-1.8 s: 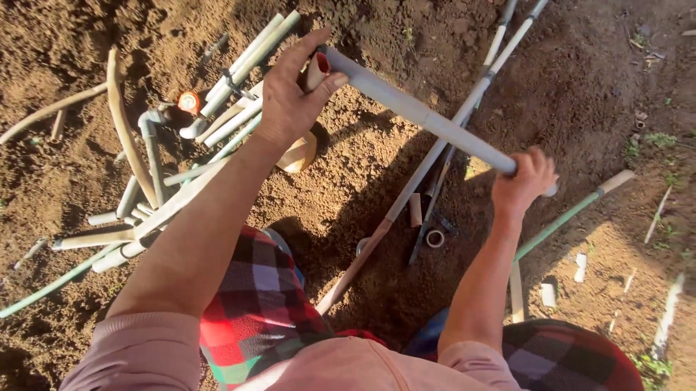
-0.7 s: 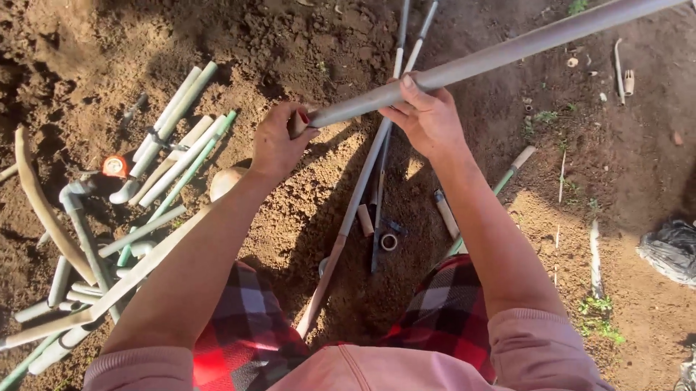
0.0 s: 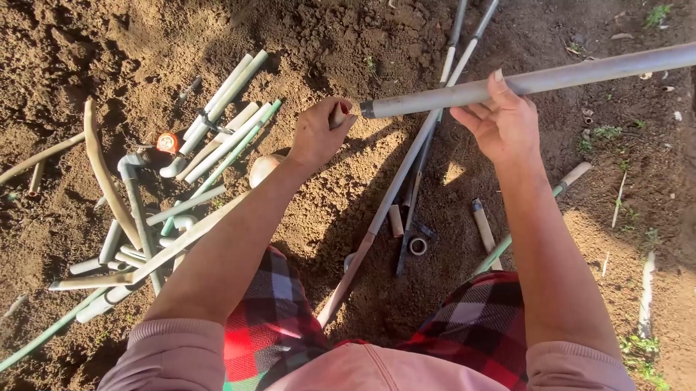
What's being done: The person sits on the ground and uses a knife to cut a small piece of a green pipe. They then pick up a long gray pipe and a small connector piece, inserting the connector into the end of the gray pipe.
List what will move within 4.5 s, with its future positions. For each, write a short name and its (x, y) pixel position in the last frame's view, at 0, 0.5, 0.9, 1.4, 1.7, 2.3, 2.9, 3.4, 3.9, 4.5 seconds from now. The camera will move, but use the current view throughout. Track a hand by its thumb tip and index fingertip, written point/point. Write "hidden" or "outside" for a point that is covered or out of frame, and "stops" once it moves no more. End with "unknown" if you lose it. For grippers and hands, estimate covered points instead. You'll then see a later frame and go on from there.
long gray pipe: (533, 81) (522, 84) (519, 90) (517, 91) (521, 93) (503, 90) (492, 95) (457, 112) (438, 106) (472, 87)
tan hose with red interior: (201, 228) (207, 225) (210, 224) (217, 218) (222, 214) (223, 216) (186, 250) (178, 257) (294, 188) (290, 210)
black rubber strip: (367, 110) (363, 119) (366, 117) (366, 117) (365, 119) (369, 135) (374, 136) (372, 143) (347, 140) (388, 97)
left hand: (351, 118)/(350, 113) (348, 124)/(351, 110) (355, 125)/(358, 112) (351, 127)/(355, 109) (349, 124)/(354, 117) (348, 130)/(354, 126) (355, 142)/(368, 129) (364, 136)/(359, 136) (352, 148)/(355, 138) (361, 150)/(357, 152)
right hand: (493, 72)/(485, 81) (481, 78)/(474, 87) (483, 78)/(473, 91) (482, 78)/(475, 92) (481, 80)/(470, 92) (484, 75)/(487, 85) (486, 76)/(494, 85) (476, 85)/(473, 88) (481, 77)/(456, 80) (532, 68)/(520, 72)

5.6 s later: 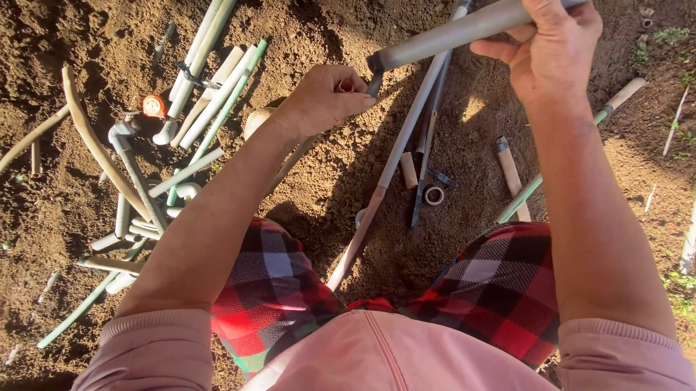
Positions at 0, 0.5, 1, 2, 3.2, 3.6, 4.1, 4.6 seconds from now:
long gray pipe: (495, 18) (528, 36) (532, 42) (514, 48) (526, 52) (529, 53) (568, 57) (634, 32)
tan hose with red interior: (283, 172) (254, 177) (258, 163) (281, 193) (280, 195) (279, 192) (280, 188) (302, 199)
black rubber strip: (375, 74) (388, 96) (411, 127) (414, 114) (412, 123) (413, 125) (430, 135) (441, 98)
left hand: (367, 104)/(360, 103) (342, 103)/(338, 100) (337, 104)/(333, 100) (383, 141)/(384, 133) (386, 140)/(387, 139) (385, 136)/(383, 134) (379, 138)/(377, 138) (404, 171)/(400, 171)
right hand: outside outside outside/(583, 3) outside/(544, 12) (552, 7)/(555, 3) outside/(547, 12) outside/(607, 3) outside

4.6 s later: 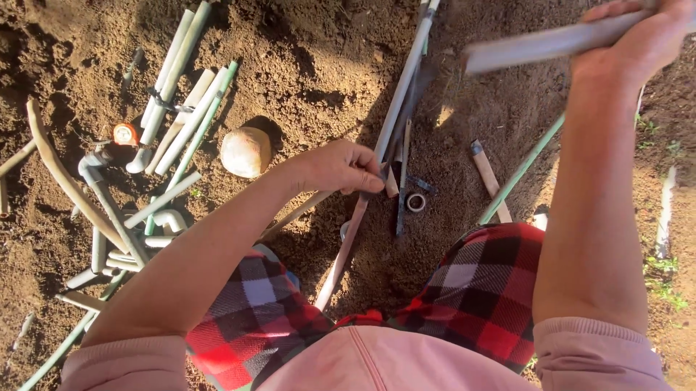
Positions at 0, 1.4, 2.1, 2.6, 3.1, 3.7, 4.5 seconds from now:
long gray pipe: (582, 37) (479, 115) (390, 110) (406, 81) (499, 41) (504, 56) (501, 63)
tan hose with red interior: (277, 226) (276, 223) (281, 218) (280, 211) (345, 110) (362, 127) (363, 135)
left hand: (378, 188)/(374, 188) (368, 181)/(363, 183) (376, 171)/(353, 69) (364, 147)/(359, 127) (349, 131)/(350, 114) (360, 143)/(362, 129) (362, 142)/(370, 122)
right hand: outside/(646, 3) (463, 57)/(461, 53) (363, 152)/(361, 117) (364, 122)/(373, 112) outside outside/(545, 4) (516, 14)/(526, 25)

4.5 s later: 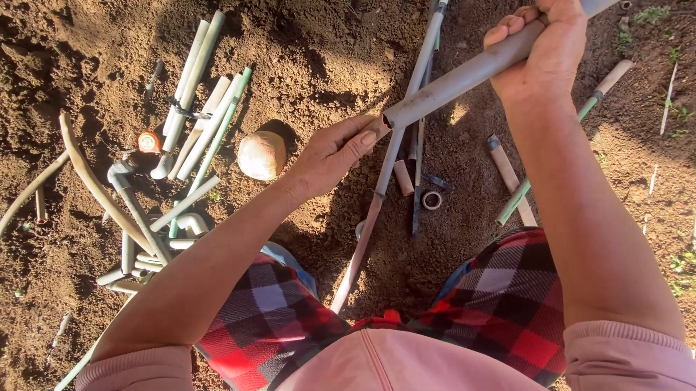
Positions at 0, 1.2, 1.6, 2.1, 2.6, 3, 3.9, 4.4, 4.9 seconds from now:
long gray pipe: (511, 51) (510, 56) (508, 56) (516, 56) (514, 59) (507, 62) (495, 69) stops
tan hose with red interior: (372, 130) (368, 129) (362, 158) (373, 136) (303, 221) (293, 223) (301, 216) (296, 218) (364, 147)
left hand: (370, 137)/(379, 118) (377, 137)/(381, 121) (368, 130)/(387, 130) (375, 141)/(387, 119) (367, 135)/(389, 163) (372, 144)/(387, 144) (373, 146)/(372, 141) (374, 148)/(369, 150) (374, 163)/(362, 139)
right hand: (526, 0)/(536, 11) outside/(537, 15) outside/(537, 17) outside/(549, 14) outside/(538, 11) (537, 0)/(532, 19) (527, 9)/(518, 27) (523, 12)/(520, 30) (516, 14)/(520, 22)

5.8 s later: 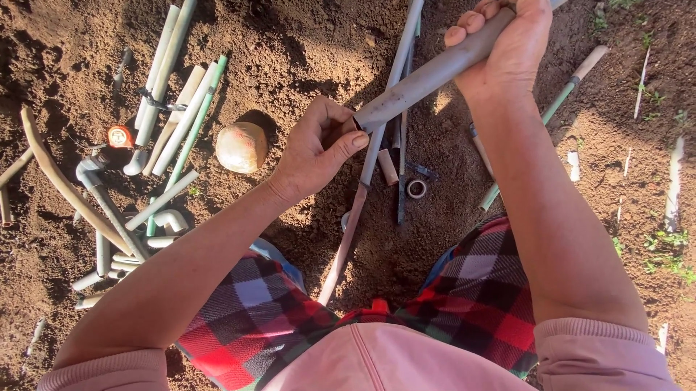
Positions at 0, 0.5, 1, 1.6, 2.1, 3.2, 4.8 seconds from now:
tan hose with red interior: (341, 130) (341, 126) (340, 122) (343, 121) (352, 127) (351, 123) (365, 131)
left hand: (362, 134)/(349, 127) (365, 138)/(339, 115) (356, 128)/(347, 113) (358, 131)/(356, 110) (356, 144)/(357, 112) (355, 134)/(356, 102) (365, 144)/(364, 114)
right hand: outside/(496, 3) outside/(495, 4) outside/(500, 3) outside/(501, 3) outside outside outside/(529, 4)

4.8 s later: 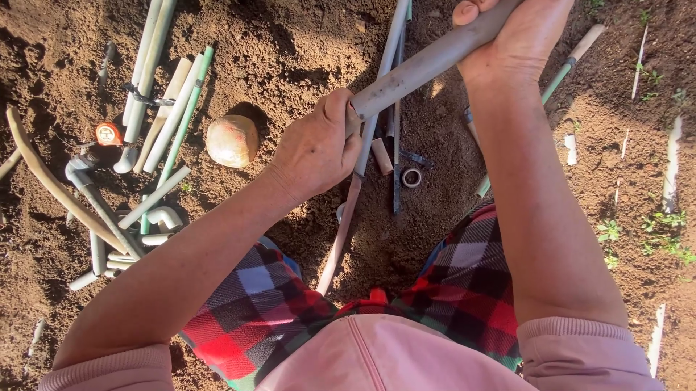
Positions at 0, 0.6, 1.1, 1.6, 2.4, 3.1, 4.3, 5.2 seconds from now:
long gray pipe: (475, 35) (477, 30) (479, 25) outside outside outside outside outside
tan hose with red interior: (352, 119) (355, 123) (357, 116) (387, 97) (276, 160) (297, 158) (366, 66) (359, 78)
left hand: (354, 132)/(351, 102) (361, 124)/(352, 112) (365, 122)/(359, 112) (381, 109)/(379, 39) (340, 86)/(345, 80) (359, 69)/(363, 85) (376, 71)/(374, 80) (389, 76)/(364, 58)

